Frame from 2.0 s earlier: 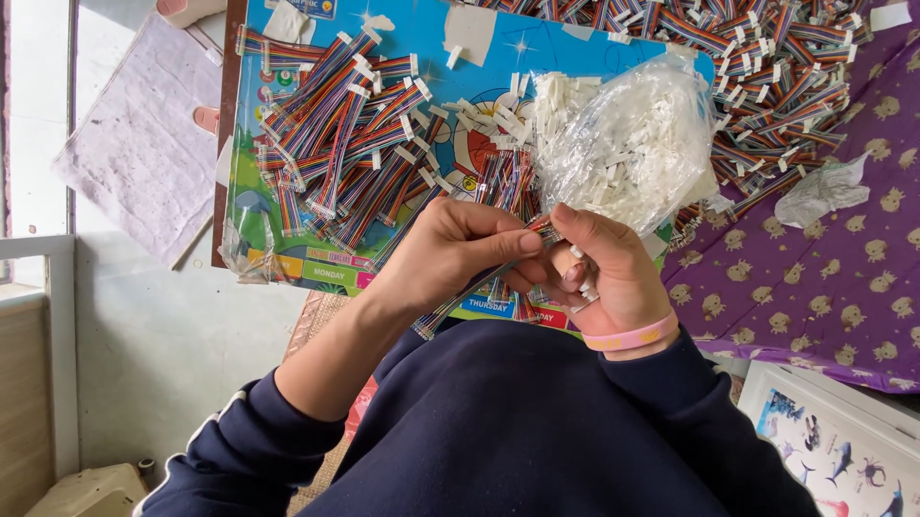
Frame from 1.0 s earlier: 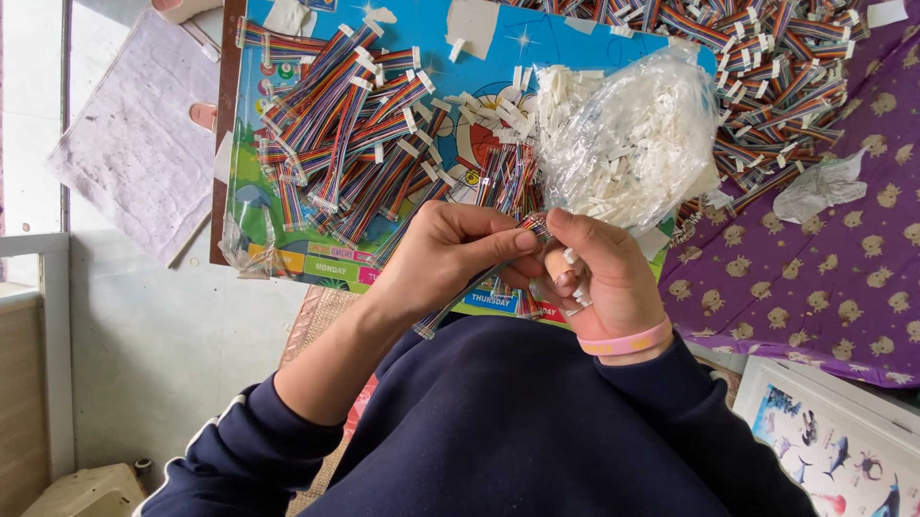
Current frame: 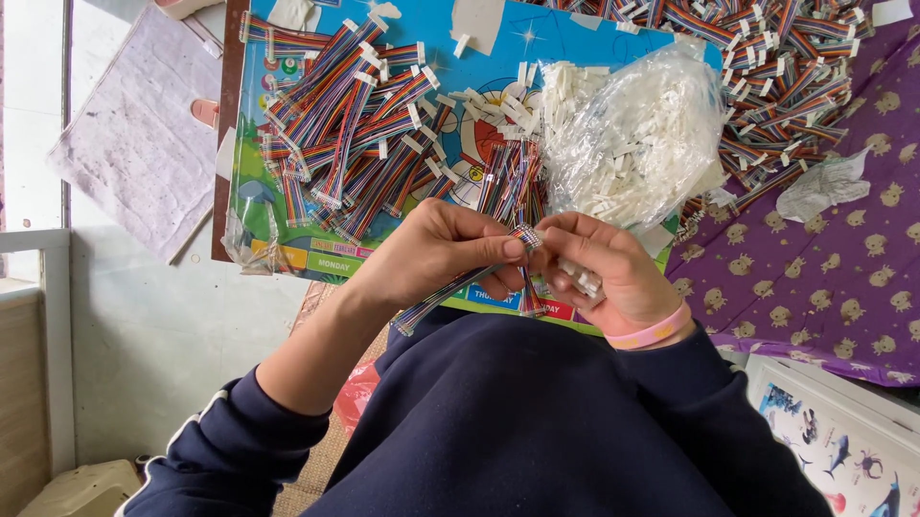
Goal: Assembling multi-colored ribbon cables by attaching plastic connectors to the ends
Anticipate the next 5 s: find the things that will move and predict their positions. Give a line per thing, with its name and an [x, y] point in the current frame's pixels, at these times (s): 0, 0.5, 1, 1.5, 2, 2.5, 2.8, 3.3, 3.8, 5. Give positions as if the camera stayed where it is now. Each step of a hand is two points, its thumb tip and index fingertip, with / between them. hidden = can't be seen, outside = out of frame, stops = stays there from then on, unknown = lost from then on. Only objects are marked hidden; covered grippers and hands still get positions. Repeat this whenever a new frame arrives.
multi-colored ribbon cable: [463, 280] [466, 281] [454, 295] [454, 288] [449, 285] [453, 295] [464, 283] [471, 267] [362, 136] [353, 120]
handful of white plastic connectors: [582, 279] [579, 301] [598, 295] [609, 303] [602, 304] [590, 287] [600, 287] [588, 292] [595, 275] [557, 292]
white plastic connector: hidden hidden [543, 254] [549, 275] [541, 270] [541, 259] [552, 263] [551, 246] hidden [397, 79]
left hand: [526, 252]/[526, 270] [529, 261]/[528, 276] [521, 290]/[521, 298] [524, 293]/[523, 300] [520, 288]/[522, 294] [526, 282]/[522, 295] [519, 279]/[519, 303] [534, 261]/[523, 285] [441, 166]/[444, 177] [505, 174]/[517, 196]
right hand: [555, 237]/[538, 231] [539, 253]/[529, 261] [553, 260]/[534, 249] [559, 280]/[544, 261] [547, 271]/[537, 257] [539, 263]/[539, 254] [541, 265]/[543, 255] [546, 253]/[545, 244] [562, 212]/[548, 217] [512, 300]/[514, 293]

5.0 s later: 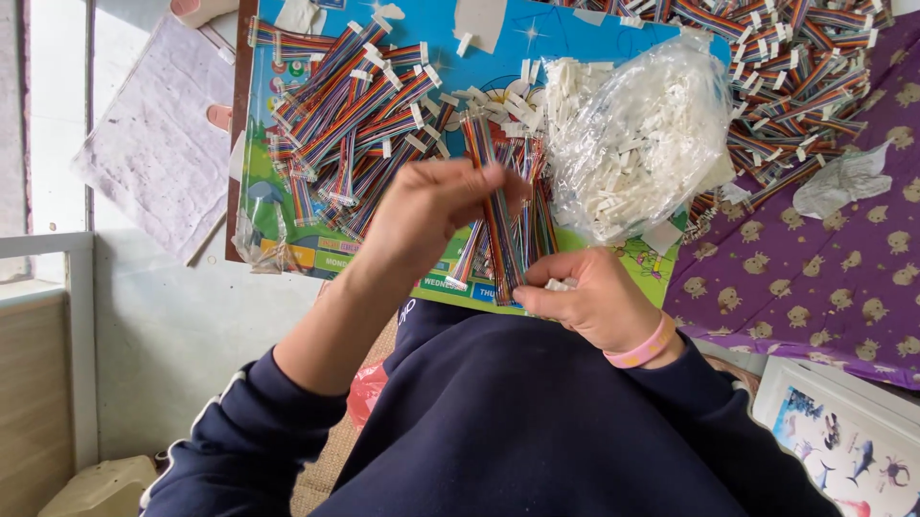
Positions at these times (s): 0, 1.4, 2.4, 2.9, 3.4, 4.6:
multi-colored ribbon cable: [493, 208] [491, 277] [490, 278] [474, 289] [476, 301] [462, 284]
handful of white plastic connectors: [561, 286] [595, 272] [590, 276] [594, 279] [591, 289] [622, 285]
white plastic connector: hidden hidden hidden [561, 226] hidden [555, 274]
left hand: [503, 166]/[516, 187] [556, 236]/[559, 255] [564, 238]/[564, 260] [543, 265]/[536, 281] [541, 302]/[544, 303] [531, 293]/[535, 295]
right hand: [515, 294]/[517, 287] [565, 205]/[558, 218] [552, 211]/[564, 259] [563, 233]/[534, 205] [536, 248]/[525, 250] [564, 280]/[545, 258]

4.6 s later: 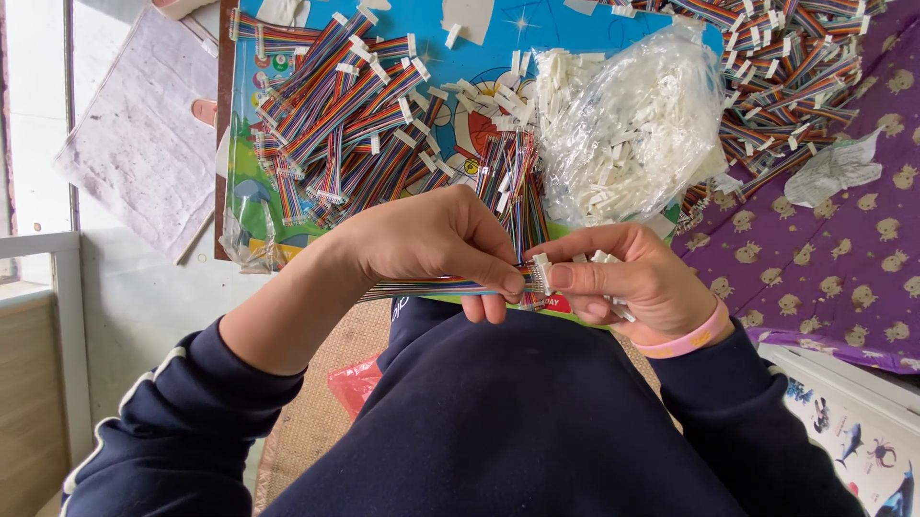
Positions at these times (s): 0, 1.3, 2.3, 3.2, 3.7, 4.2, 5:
multi-colored ribbon cable: [448, 286] [439, 288] [443, 284] [452, 277] [452, 276] [453, 257] [451, 259]
handful of white plastic connectors: [611, 283] [605, 282] [595, 279] [590, 270] [578, 268] [575, 281] [571, 281]
white plastic connector: [543, 273] [534, 269] [532, 267] [540, 264] [533, 264] [525, 234] [518, 244]
left hand: [519, 294]/[523, 296] [515, 289]/[523, 293] [510, 287]/[522, 288] [511, 282]/[513, 301] [514, 274]/[514, 291] [512, 244]/[497, 264] [503, 254]/[485, 272]
right hand: [553, 279]/[533, 257] [543, 276]/[527, 255] [534, 276]/[531, 260] [537, 275]/[533, 262] [527, 270]/[528, 256] [528, 243]/[531, 234] [524, 253]/[523, 242]

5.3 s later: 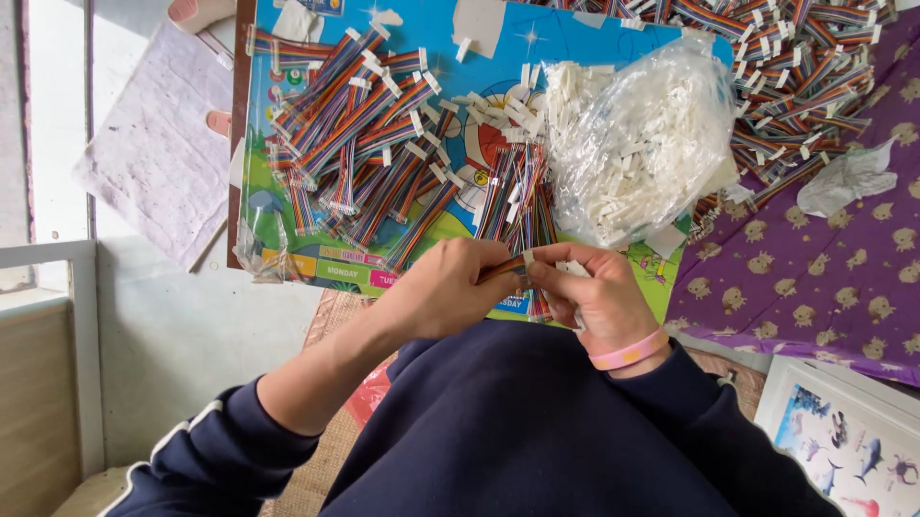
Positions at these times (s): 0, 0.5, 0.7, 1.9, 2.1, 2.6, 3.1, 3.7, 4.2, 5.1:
multi-colored ribbon cable: [463, 281] [368, 153] stops
multi-colored ribbon cable: hidden hidden [484, 221] [499, 256] [504, 286] [498, 284] [496, 280] [484, 287] [468, 291] [479, 288]
handful of white plastic connectors: [578, 287] [598, 271] [567, 298] hidden hidden [601, 286] [594, 292] [584, 305] [589, 286] [606, 281]
white plastic connector: [528, 260] [404, 99] stops
left hand: [515, 276]/[495, 293] [486, 278]/[452, 263] [486, 260]/[465, 282] [543, 188]/[547, 205] [571, 242]/[567, 263] [559, 242]/[562, 261] [559, 244]/[557, 258] [544, 253]/[541, 263] [527, 257]/[525, 274] [546, 262]/[545, 278]
right hand: [531, 270]/[528, 260] [576, 209]/[551, 228] [525, 250]/[521, 266] [565, 246]/[566, 280] [565, 202]/[557, 232] [564, 205]/[555, 225] [561, 205]/[563, 259] [564, 219]/[557, 269] [559, 245]/[536, 226] [561, 263]/[558, 242]

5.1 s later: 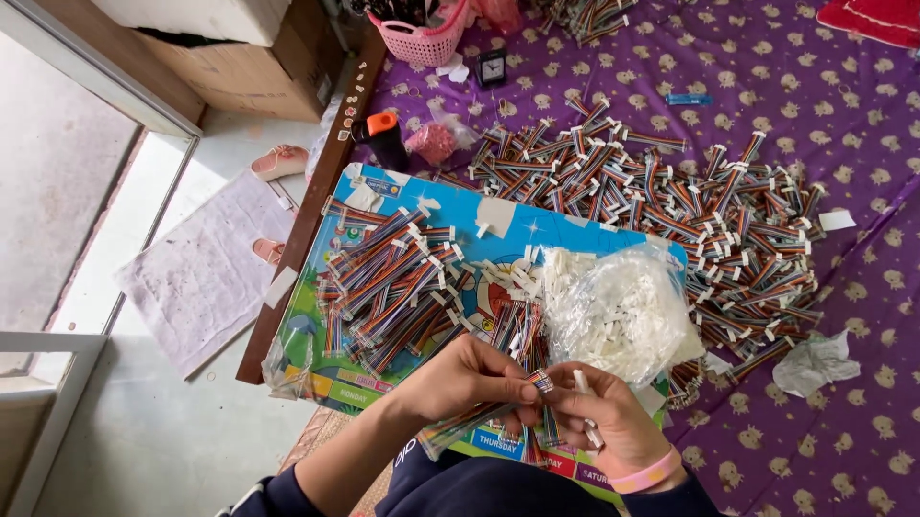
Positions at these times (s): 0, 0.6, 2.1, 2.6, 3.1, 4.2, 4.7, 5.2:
multi-colored ribbon cable: [482, 412] [474, 384] [471, 381] [474, 375] [465, 383] [471, 403] [468, 406] [471, 399]
handful of white plastic connectors: [589, 416] [611, 404] [611, 401] [612, 405] [601, 394] [595, 408] [583, 407] [590, 397]
left hand: [535, 394]/[535, 407] [532, 387]/[535, 389] [528, 389]/[533, 392] [532, 381]/[536, 383] [532, 385]/[530, 392] [532, 403]/[526, 415] stops
right hand: [550, 397]/[547, 378] [565, 377]/[546, 366] [559, 378]/[549, 365] [563, 377]/[549, 365] [549, 375]/[541, 369] [545, 397]/[539, 386] [537, 387]/[537, 378] [543, 385]/[544, 378]

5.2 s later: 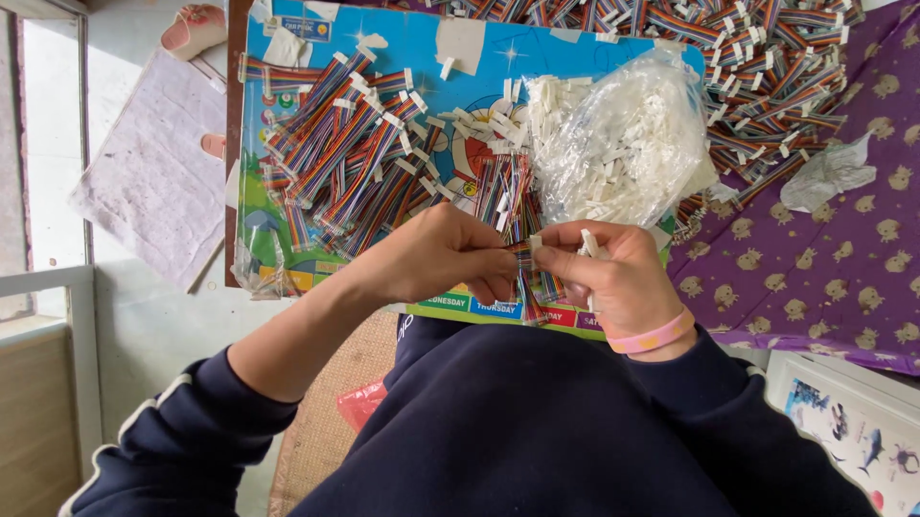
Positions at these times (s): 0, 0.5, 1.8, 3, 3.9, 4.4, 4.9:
multi-colored ribbon cable: [448, 280] [441, 272] [389, 201] [404, 211] stops
multi-colored ribbon cable: hidden hidden hidden [526, 180] [484, 281] stops
handful of white plastic connectors: [589, 261] [576, 261] [612, 248] [575, 314] [598, 279] [589, 274] [587, 287]
white plastic connector: [535, 244] [525, 258] hidden [469, 190] stops
left hand: [511, 262]/[515, 288] [507, 273]/[513, 292] [436, 169]/[444, 170] [528, 265]/[517, 280] [550, 246]/[551, 270] [543, 242]/[549, 264] [539, 242]/[543, 258]
right hand: [536, 255]/[536, 247] [521, 261]/[519, 251] [580, 195]/[568, 205] [531, 266]/[534, 282] [559, 215]/[537, 218] [556, 210]/[547, 222] [554, 206]/[554, 246]

